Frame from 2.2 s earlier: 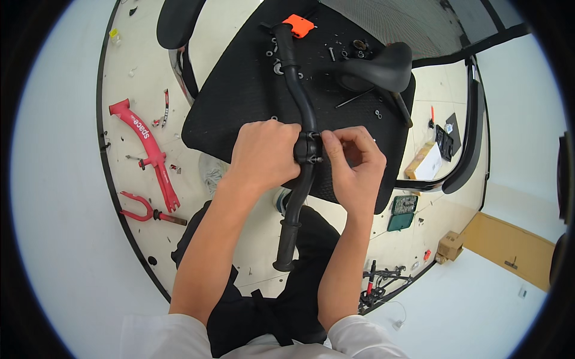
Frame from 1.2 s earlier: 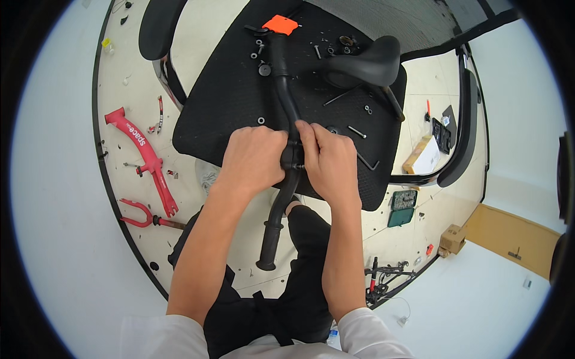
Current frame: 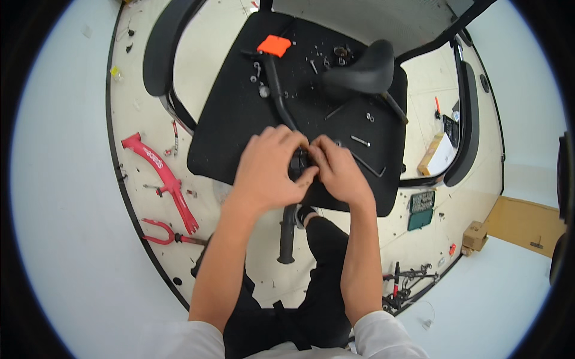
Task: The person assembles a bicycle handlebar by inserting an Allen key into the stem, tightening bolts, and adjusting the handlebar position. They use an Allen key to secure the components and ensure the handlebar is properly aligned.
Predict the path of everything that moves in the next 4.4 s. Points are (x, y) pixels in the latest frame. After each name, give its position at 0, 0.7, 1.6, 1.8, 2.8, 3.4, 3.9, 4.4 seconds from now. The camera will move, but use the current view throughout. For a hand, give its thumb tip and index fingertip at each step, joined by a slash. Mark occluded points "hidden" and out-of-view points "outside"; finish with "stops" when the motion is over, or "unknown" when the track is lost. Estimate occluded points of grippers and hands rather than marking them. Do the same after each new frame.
long black Allen key: (339, 109) (371, 109) (347, 147) stops
left hand: (305, 170)/(301, 154) (307, 160)/(304, 153) (300, 155)/(302, 147) (306, 155)/(306, 146) (311, 154)/(312, 146) stops
right hand: (313, 150)/(314, 153) (351, 124)/(348, 135) (321, 145)/(316, 147) (319, 146)/(313, 150) (337, 142)/(330, 139) (329, 144)/(324, 148) (329, 145)/(325, 150) (337, 143)/(332, 139)

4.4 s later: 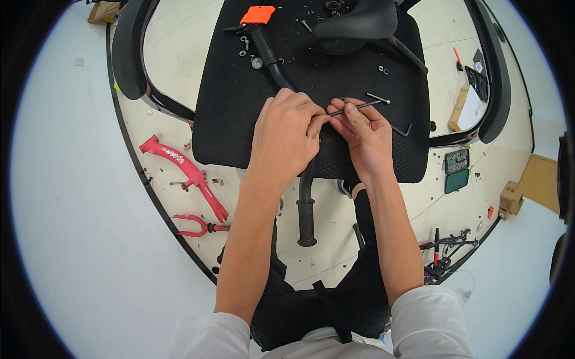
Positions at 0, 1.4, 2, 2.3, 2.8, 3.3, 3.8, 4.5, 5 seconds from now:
black handlebar with stem: (304, 127) (309, 130) (304, 133) (305, 133) (304, 135) (305, 137) (307, 138) (332, 240) outside
long black Allen key: (356, 107) (353, 118) (349, 119) (351, 119) (352, 122) (353, 125) (357, 126) (396, 259) outside
left hand: (322, 120)/(318, 114) (322, 125)/(321, 119) (320, 131)/(320, 111) (319, 130)/(320, 114) (309, 131)/(305, 118) (312, 133)/(308, 121) (291, 156)/(291, 130) (321, 249)/(317, 232) outside
right hand: (349, 104)/(344, 100) (380, 119)/(376, 108) (381, 117)/(376, 114) (383, 124)/(376, 111) (388, 132)/(381, 119) (386, 107)/(386, 124) (389, 128)/(385, 115) (439, 261)/(434, 266) unknown

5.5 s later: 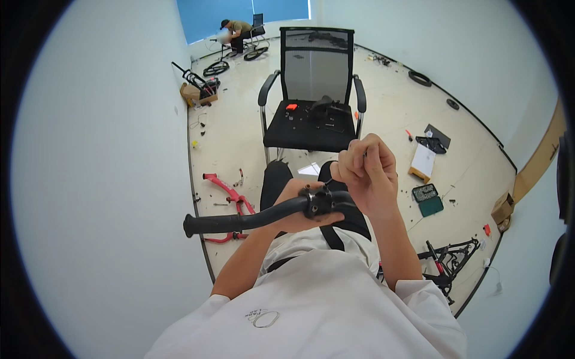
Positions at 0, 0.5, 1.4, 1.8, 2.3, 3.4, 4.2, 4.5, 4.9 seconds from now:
black handlebar with stem: (316, 202) (311, 192) (296, 221) (293, 212) (296, 206) (294, 211) (283, 213) (286, 212) (284, 192)
long black Allen key: (337, 175) (325, 169) (319, 173) (320, 167) (329, 160) (306, 188) (307, 198) (309, 200) (302, 180)
left hand: (340, 222)/(323, 208) (317, 197)/(306, 186) (300, 249)/(308, 213) (290, 241)/(304, 223) (307, 231)/(309, 193) (302, 238)/(306, 213) (273, 251)/(297, 207) (273, 248)/(303, 205) (283, 221)/(303, 184)
right hand: (372, 147)/(361, 163) (349, 144)/(338, 155) (325, 151)/(316, 156) (329, 144)/(324, 148) (339, 135)/(338, 142) (310, 185)/(309, 184) (311, 201)/(308, 199) (315, 204)/(310, 200) (307, 177)/(303, 176)

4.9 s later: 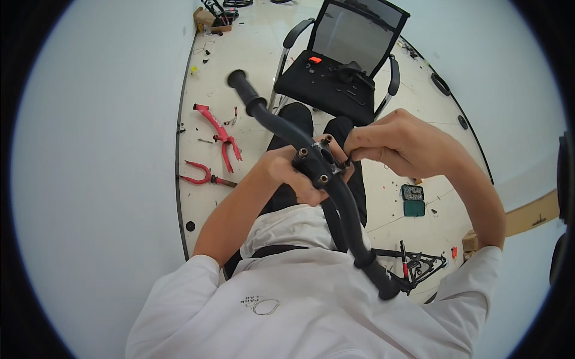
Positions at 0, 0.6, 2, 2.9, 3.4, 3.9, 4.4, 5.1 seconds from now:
black handlebar with stem: (319, 162) (333, 142) (329, 166) (328, 170) (313, 127) (314, 158) (306, 165) (314, 136)
long black Allen key: (351, 157) (351, 129) (356, 134) (351, 133) (348, 132) (348, 118) (345, 124) (337, 135)
left hand: (308, 199)/(344, 159) (352, 168)/(334, 147) (328, 180)/(323, 161) (340, 179)/(337, 160) (333, 146)/(311, 137) (335, 174)/(321, 151) (324, 174)/(315, 153) (314, 149)/(307, 136)
right hand: (359, 156)/(354, 152) (359, 127)/(358, 124) (350, 108)/(354, 108) (343, 161)/(339, 151) (361, 163)/(368, 168) (357, 94)/(363, 102) (296, 151)/(325, 144) (307, 172)/(339, 177)

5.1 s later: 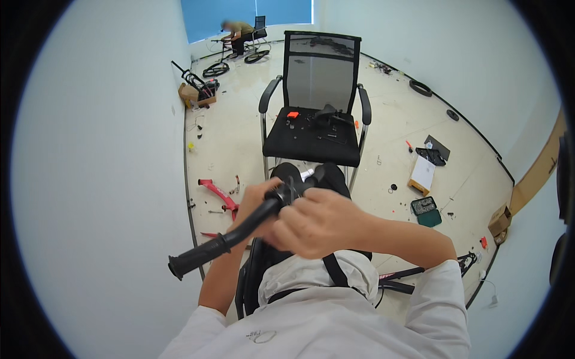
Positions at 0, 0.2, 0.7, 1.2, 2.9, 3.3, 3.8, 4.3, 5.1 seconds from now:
black handlebar with stem: (287, 195) (300, 222) (262, 184) (297, 224) (289, 194) (293, 207) (295, 199) (292, 190) (303, 205)
long black Allen key: (293, 193) (291, 189) (287, 179) (299, 173) (269, 174) (277, 176) (287, 178) (295, 182) (307, 188)
left hand: (289, 205)/(282, 196) (311, 229)/(302, 208) (285, 194)/(268, 188) (310, 234)/(296, 216) (312, 211)/(287, 188) (314, 219)/(302, 205) (309, 211)/(297, 209) (307, 193)/(291, 186) (300, 206)/(293, 196)
right hand: (276, 228)/(303, 226) (254, 196)/(273, 189) (306, 205)/(328, 206) (272, 146)/(287, 147) (230, 157)/(248, 173) (239, 169)/(253, 179) (264, 147)/(273, 164) (287, 137)/(286, 146) (309, 144)/(307, 157)

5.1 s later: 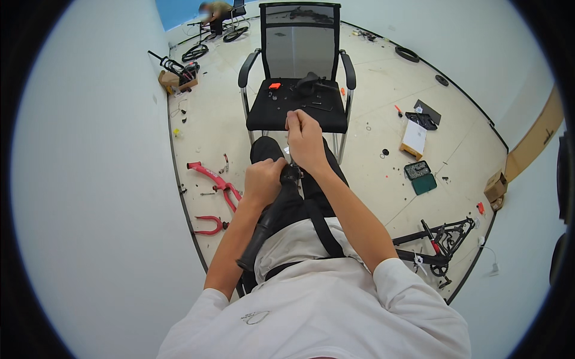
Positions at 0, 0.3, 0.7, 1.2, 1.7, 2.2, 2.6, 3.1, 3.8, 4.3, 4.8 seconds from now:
black handlebar with stem: (290, 175) (286, 178) (294, 178) (296, 179) (296, 181) (296, 185) (299, 183) (294, 182) (295, 193) (281, 179) (287, 187)
long black Allen key: (291, 156) (311, 167) hidden hidden hidden hidden hidden (306, 153) (305, 172) (304, 189) (308, 169)
left hand: (288, 176)/(279, 167) (291, 183)/(281, 173) (293, 183)/(287, 171) (296, 186)/(291, 172) (307, 187)/(291, 176) (310, 193)/(295, 181) (309, 190)/(296, 176) (308, 192)/(298, 168) (287, 190)/(297, 176) (300, 182)/(286, 161) (308, 194)/(296, 166)
right hand: (289, 111)/(289, 124) (303, 112)/(303, 130) (293, 116)/(293, 135) (287, 118)/(288, 136) (283, 119)/(283, 136) (277, 132)/(280, 145) (288, 115)/(290, 134) (310, 129)/(304, 134) (294, 176)/(291, 169) (307, 210)/(319, 210) (303, 153)/(304, 144)

